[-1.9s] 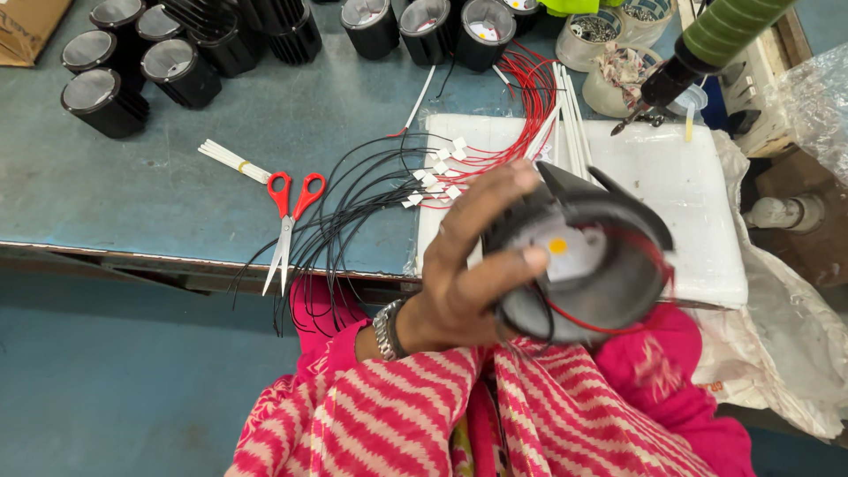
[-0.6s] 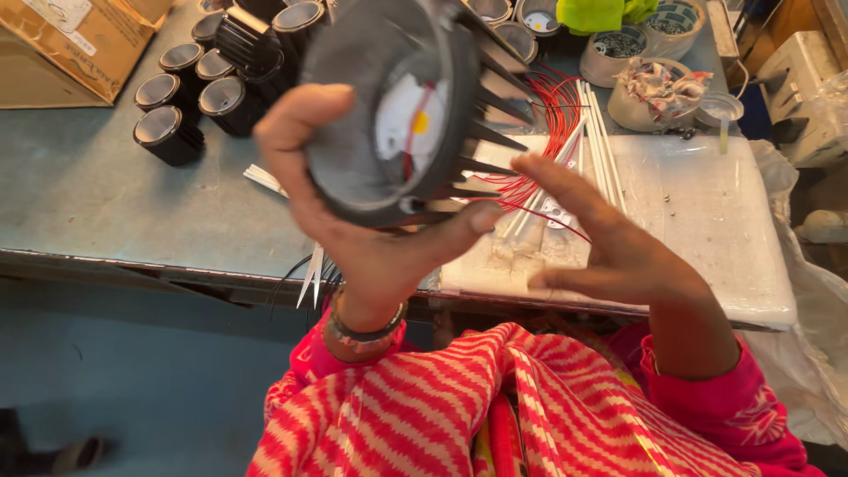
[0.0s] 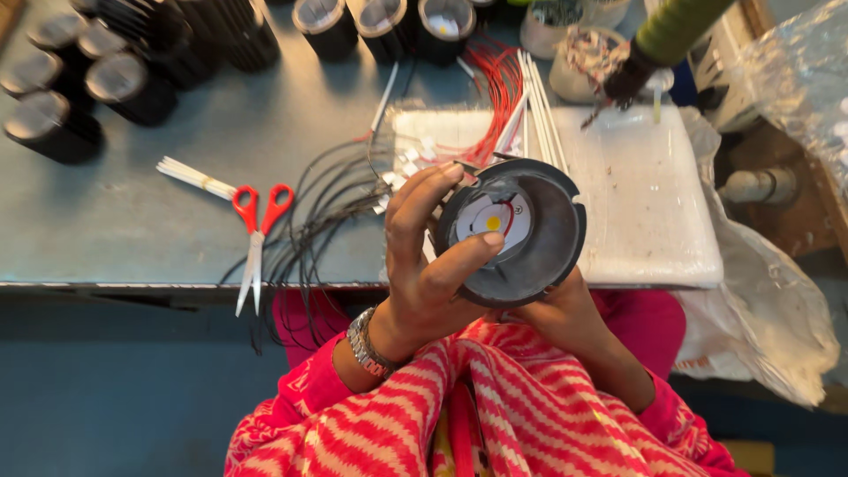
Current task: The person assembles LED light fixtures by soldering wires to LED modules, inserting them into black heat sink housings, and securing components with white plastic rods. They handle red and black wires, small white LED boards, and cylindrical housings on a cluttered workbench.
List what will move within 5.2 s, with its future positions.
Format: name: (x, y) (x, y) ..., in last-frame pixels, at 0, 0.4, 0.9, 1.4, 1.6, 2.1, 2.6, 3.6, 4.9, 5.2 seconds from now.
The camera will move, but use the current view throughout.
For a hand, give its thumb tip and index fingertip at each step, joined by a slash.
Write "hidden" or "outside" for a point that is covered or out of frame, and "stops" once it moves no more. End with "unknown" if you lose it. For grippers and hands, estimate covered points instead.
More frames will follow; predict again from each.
black finned heat sink housing: (510, 232) (496, 247) (484, 258) (488, 258) (489, 258) (499, 255) (498, 253) (499, 262) (554, 256) (571, 254)
red and black wire pair: (510, 216) hidden hidden hidden hidden (425, 224) (418, 217) (413, 218) hidden (592, 245)
left hand: (526, 258)/(485, 231) (508, 285)/(491, 239) (501, 290)/(481, 253) (504, 291)/(488, 254) (505, 293)/(489, 253) (510, 288)/(491, 254) (508, 287)/(490, 257) (499, 296)/(511, 267) (549, 305)/(534, 270) (565, 317)/(541, 282)
right hand: (499, 291)/(496, 270) (551, 315)/(549, 299) (491, 260)/(502, 255) (503, 251)/(508, 245) (506, 252)/(511, 245) (498, 280)/(509, 247) (486, 302)/(511, 247) (552, 286)/(547, 266) (524, 276)/(543, 221) (541, 273)/(538, 240)

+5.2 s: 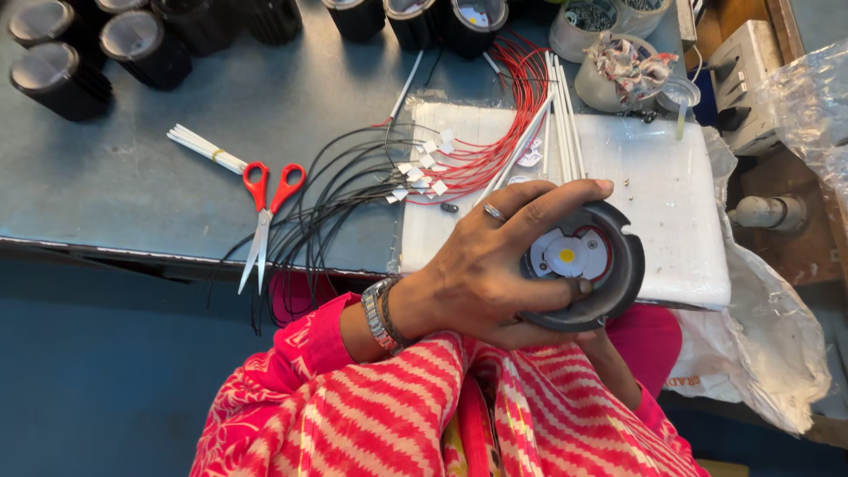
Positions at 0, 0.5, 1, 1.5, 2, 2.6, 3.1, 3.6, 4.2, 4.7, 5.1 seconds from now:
black finned heat sink housing: (580, 265) (568, 255) (514, 292) (499, 273) (482, 239) (482, 241) (491, 240) stops
red and black wire pair: (603, 258) (584, 231) (532, 308) (502, 272) (478, 244) (439, 116) (432, 109) (447, 112) (478, 207) (503, 249) (505, 244)
white sleeve tube: hidden hidden hidden hidden hidden hidden hidden (604, 141) (572, 132) (706, 199) (692, 226)
left hand: (574, 329)/(554, 292) (574, 312)/(568, 268) (511, 260)/(517, 229) (491, 269)/(491, 257) (467, 207)/(471, 196) (449, 115)/(448, 99) (437, 122)/(442, 120) (442, 121)/(446, 137) (467, 198)/(471, 209) (489, 259)/(491, 268) (488, 255)/(488, 265)
right hand: (546, 280)/(545, 246) (550, 297)/(557, 279) (539, 309)/(526, 329) (522, 275)/(501, 303) (475, 289)/(460, 276) (479, 274)/(464, 273) (466, 274)/(456, 274) (527, 224)/(518, 224) (574, 193)/(580, 185) (583, 225)/(590, 212) (616, 216)/(621, 206)

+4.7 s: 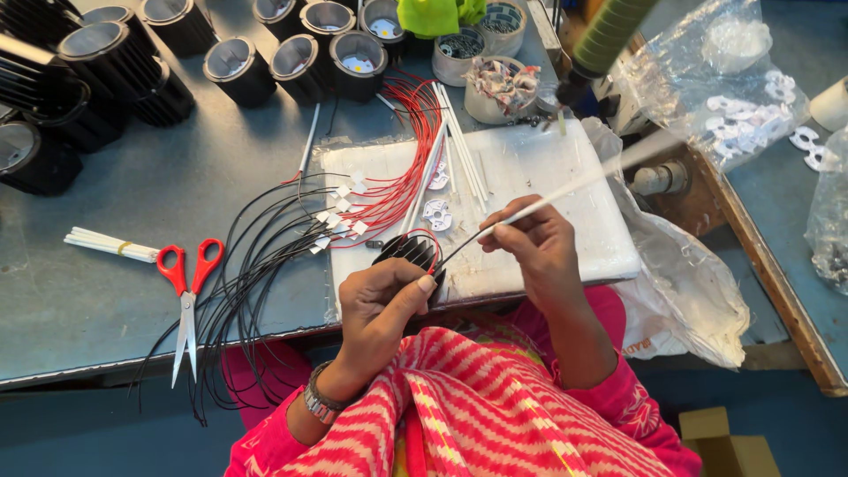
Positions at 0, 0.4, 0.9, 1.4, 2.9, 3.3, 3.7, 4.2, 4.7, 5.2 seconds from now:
black finned heat sink housing: (408, 262) (408, 262) (408, 262) (408, 262) (408, 262) (408, 262) (408, 262) (399, 274) (390, 279) (393, 283)
red and black wire pair: (433, 269) (433, 264) (437, 266) (462, 266) (457, 204) (427, 225) (418, 233) (357, 41) (463, 81) (440, 107)
white sleeve tube: (576, 186) (574, 212) (570, 211) (573, 214) (685, 169) (514, 160) (456, 133) (364, 147) (394, 193) hidden
left hand: (422, 282)/(427, 290) (420, 279)/(423, 288) (427, 276)/(430, 286) (461, 274)/(457, 286) (452, 225)/(455, 193) (434, 233)/(441, 227) (413, 244)/(413, 231) (435, 309)/(388, 211) (419, 135)/(392, 83) (454, 124)/(437, 120)
right hand: (503, 228)/(507, 214) (528, 213)/(531, 203) (518, 227)/(521, 214) (510, 245)/(512, 227) (486, 202)/(497, 197) (429, 227)/(434, 216) (420, 221)/(419, 206) (396, 236)/(404, 224) (397, 239)/(405, 231) (397, 241)/(406, 232)

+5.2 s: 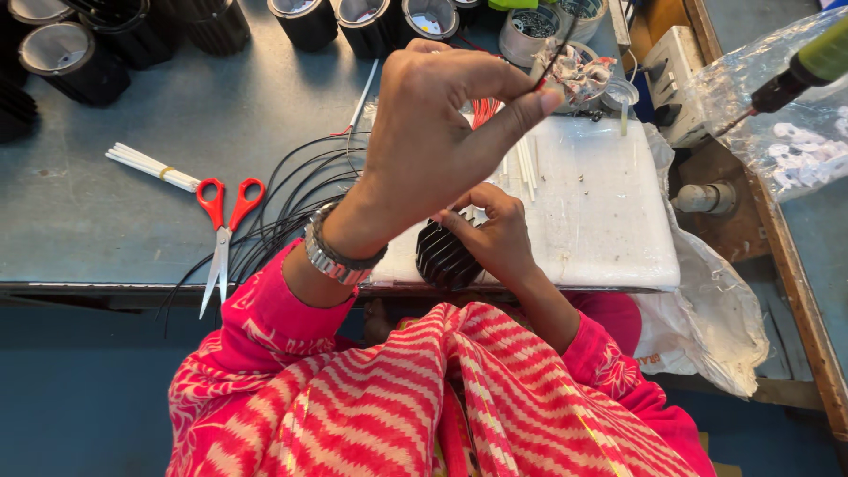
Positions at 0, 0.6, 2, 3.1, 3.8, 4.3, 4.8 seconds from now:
black finned heat sink housing: (449, 253) (449, 247) (469, 234) (466, 204) (468, 214) (466, 213) (467, 202)
red and black wire pair: (543, 80) (538, 85) (583, 417) (192, 194) (201, 175) (194, 182) (205, 169)
white sleeve tube: hidden hidden (500, 307) (298, 191) (307, 187) (315, 189) (313, 176)
left hand: (556, 99)/(534, 93) (551, 110)/(519, 111) (457, 289)/(443, 231) (368, 188)/(419, 174) (384, 201)/(428, 190) (407, 207)/(434, 193) (391, 188)/(431, 176)
right hand: (439, 214)/(449, 206) (443, 262)/(444, 200) (436, 291)/(446, 198) (422, 255)/(420, 187) (432, 271)/(448, 200) (419, 274)/(448, 216) (420, 268)/(448, 214)

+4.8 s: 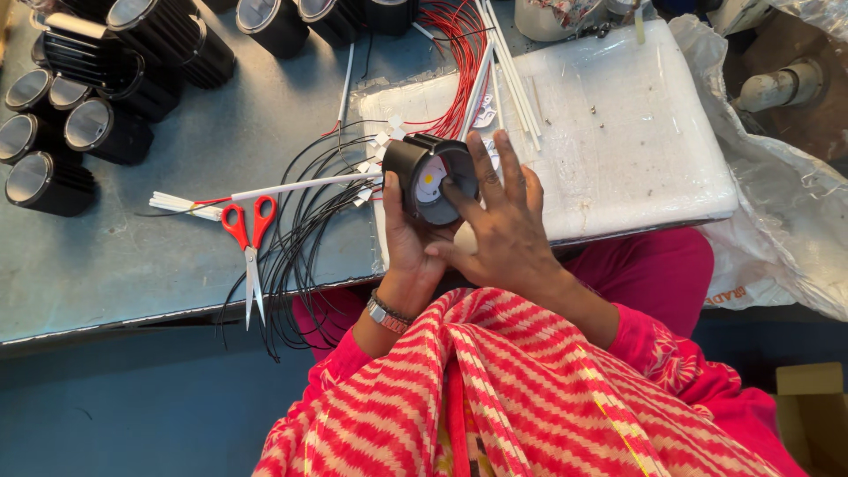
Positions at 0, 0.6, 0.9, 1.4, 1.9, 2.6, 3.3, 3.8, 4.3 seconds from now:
black finned heat sink housing: (429, 180) (394, 105) (388, 87) (392, 123) (477, 223) (487, 224) (417, 245) (410, 243) (448, 237)
red and black wire pair: (205, 204) (543, 250) (505, 275) (502, 271) (533, 379) (535, 392) (440, 417) hidden hidden
white sleeve tube: (305, 184) (439, 161) (426, 160) (431, 188) (496, 281) (509, 286) (418, 307) (410, 307) (469, 294)
left hand: (384, 176)/(427, 151) (433, 137)/(359, 91) (433, 126)/(357, 71) (434, 156)/(367, 103) (493, 265)/(471, 201) (513, 272)/(490, 208) (439, 291)/(407, 227) (435, 282)/(397, 226) (478, 282)/(443, 220)
right hand: (429, 249)/(447, 187) (516, 201)/(488, 210) (517, 216)/(491, 242) (499, 268)/(510, 285) (595, 253)/(558, 273) (563, 218)/(556, 231) (507, 227)/(500, 234) unknown

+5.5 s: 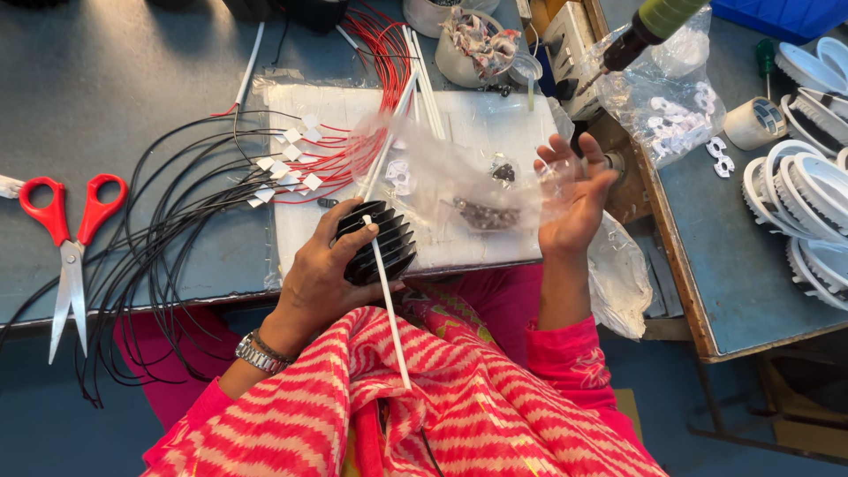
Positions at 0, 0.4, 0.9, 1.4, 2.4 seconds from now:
black finned heat sink housing: (375, 242) (377, 242) (381, 240) (393, 235) (391, 239)
white sleeve tube: (388, 303) (394, 302) (397, 295) (407, 290) (402, 300)
clear bag of small black parts: (470, 183) (457, 181) (501, 122) (499, 61) (483, 86)
left hand: (398, 290)/(373, 226) (401, 292)/(378, 225) (405, 287)/(382, 221) (414, 280)/(394, 218) (412, 283)/(390, 223)
right hand: (595, 181)/(580, 145) (482, 234)/(495, 174) (542, 150)/(522, 156) (551, 41)/(558, 65) (503, 126)/(515, 59)

